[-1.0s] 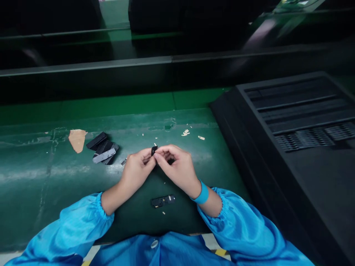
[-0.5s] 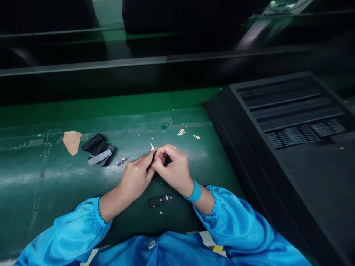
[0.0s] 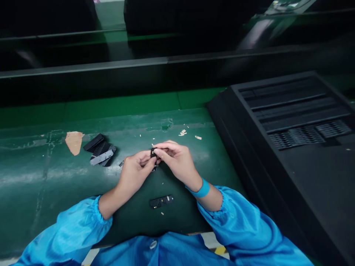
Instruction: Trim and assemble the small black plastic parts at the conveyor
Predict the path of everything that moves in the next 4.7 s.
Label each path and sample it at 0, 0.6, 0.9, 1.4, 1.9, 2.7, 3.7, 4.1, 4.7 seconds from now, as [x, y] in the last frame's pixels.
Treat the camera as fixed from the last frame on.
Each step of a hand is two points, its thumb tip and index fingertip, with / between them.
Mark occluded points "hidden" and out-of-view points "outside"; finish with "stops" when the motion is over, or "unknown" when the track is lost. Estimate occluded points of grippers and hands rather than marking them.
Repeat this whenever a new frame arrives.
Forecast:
black plastic bracket: [154, 158] [155, 156] [154, 155] [154, 155] [154, 156] [155, 156] [156, 157] [153, 153] [161, 197]
left hand: [157, 158]/[160, 155] [152, 157]/[158, 156] [153, 157]/[158, 155] [153, 156]/[158, 156] [153, 157]/[157, 155] [152, 157]/[157, 150] [155, 158]/[161, 159] [157, 152]/[154, 147] [158, 198]/[157, 178]
right hand: [155, 151]/[153, 150] [153, 153]/[156, 155] [153, 151]/[156, 154] [153, 150]/[156, 154] [153, 151]/[156, 155] [153, 154]/[159, 157] [154, 153]/[158, 150] [160, 153]/[160, 151] [167, 204]/[167, 202]

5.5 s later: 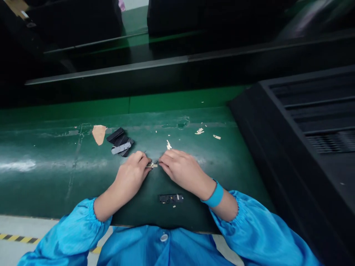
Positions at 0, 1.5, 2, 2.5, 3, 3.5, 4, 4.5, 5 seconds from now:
small black adhesive flex strip: [152, 166] [165, 150] [167, 150] [162, 142] [173, 147] [166, 153] [167, 152] [166, 150] [169, 154]
left hand: [150, 167]/[149, 165] [165, 150]/[164, 152] [164, 155]/[167, 155] [162, 145]/[161, 145] [170, 155]/[165, 150] [168, 155]/[166, 157] [167, 151]/[166, 153] [163, 155]/[165, 153] [164, 158]/[168, 159]
right hand: [161, 163]/[163, 165] [170, 152]/[166, 152] [170, 153]/[166, 153] [192, 135]/[188, 137] [176, 145]/[172, 146] [170, 155]/[162, 151] [172, 151]/[168, 151] [170, 153]/[165, 153] [172, 153]/[168, 159]

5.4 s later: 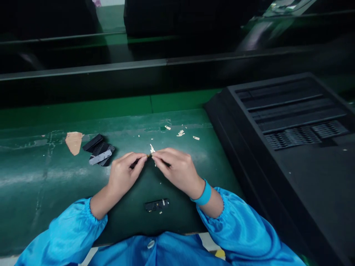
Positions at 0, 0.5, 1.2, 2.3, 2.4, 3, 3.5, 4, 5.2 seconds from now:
black plastic bracket: [100, 157] [100, 157] [100, 157] [98, 159] [98, 159] [96, 160] [107, 158] [151, 152] [153, 154]
small black adhesive flex strip: [149, 156] [152, 159] [143, 154] [154, 155] [154, 155] [157, 153] [155, 152] [157, 150] [158, 151]
left hand: [145, 159]/[147, 159] [147, 164]/[151, 164] [139, 158]/[143, 154] [100, 159]/[93, 153] [98, 161]/[92, 158] [93, 159]/[88, 160] [110, 163]/[106, 154] [154, 158]/[154, 150] [154, 161]/[156, 150]
right hand: [157, 156]/[152, 158] [157, 160]/[152, 166] [174, 142]/[173, 148] [154, 156]/[155, 165] [153, 156]/[155, 164] [156, 155]/[160, 163] [155, 155]/[158, 163] [156, 153]/[158, 157] [157, 154]/[159, 157]

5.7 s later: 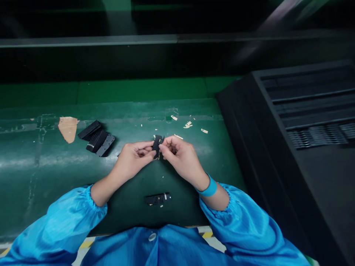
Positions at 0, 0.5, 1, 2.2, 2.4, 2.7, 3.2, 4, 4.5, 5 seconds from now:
small black adhesive flex strip: [161, 143] [162, 143] [163, 142] [162, 141] [160, 144] [160, 142] [159, 145] [154, 151] stops
left hand: [158, 154]/[161, 143] [158, 154]/[161, 145] [158, 156]/[161, 147] [161, 152]/[159, 147] [159, 153]/[158, 149] [160, 151]/[157, 148] [158, 153]/[156, 148] [157, 152]/[154, 146] stops
right hand: [161, 146]/[163, 150] [161, 147]/[163, 150] [160, 148]/[165, 150] [161, 146]/[163, 150] [163, 147]/[162, 150] [165, 143]/[163, 141] [158, 149]/[158, 151] [160, 153]/[155, 154] stops

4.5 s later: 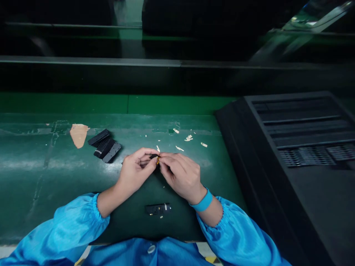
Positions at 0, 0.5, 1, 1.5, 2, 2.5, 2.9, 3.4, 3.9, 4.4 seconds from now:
black plastic bracket: [156, 161] [157, 160] [164, 163] [164, 163] [164, 161] [159, 158] [161, 154] [161, 157] [160, 156] [162, 159]
left hand: [157, 160]/[158, 155] [159, 159]/[159, 154] [156, 163]/[161, 155] [156, 161]/[159, 153] [159, 164]/[161, 157] [157, 153]/[152, 151] [155, 152]/[153, 146] [156, 152]/[149, 152] [155, 153]/[150, 151] [157, 156]/[153, 155]
right hand: [161, 162]/[159, 161] [163, 162]/[158, 162] [165, 160]/[163, 163] [161, 162]/[160, 157] [166, 159]/[163, 161] [162, 159]/[163, 153] [167, 156]/[165, 151] [166, 156]/[160, 147] [160, 157]/[156, 149] [164, 158]/[158, 152]

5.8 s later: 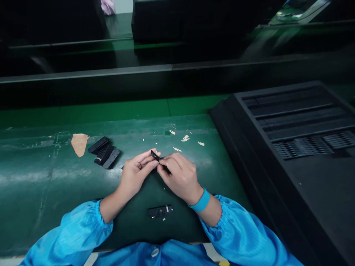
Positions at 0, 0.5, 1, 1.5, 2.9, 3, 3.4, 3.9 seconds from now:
left hand: [159, 162]/[157, 150] [158, 161]/[161, 160] [162, 166]/[164, 159] [159, 166]/[164, 159] [159, 162]/[162, 157] [159, 163]/[163, 158] [158, 162]/[157, 160] [158, 163]/[159, 160]
right hand: [161, 162]/[159, 168] [160, 157]/[160, 154] [159, 157]/[159, 155] [156, 160]/[157, 156] [159, 158]/[160, 158] [159, 159]/[161, 154] [157, 158]/[161, 159] [156, 157]/[163, 161]

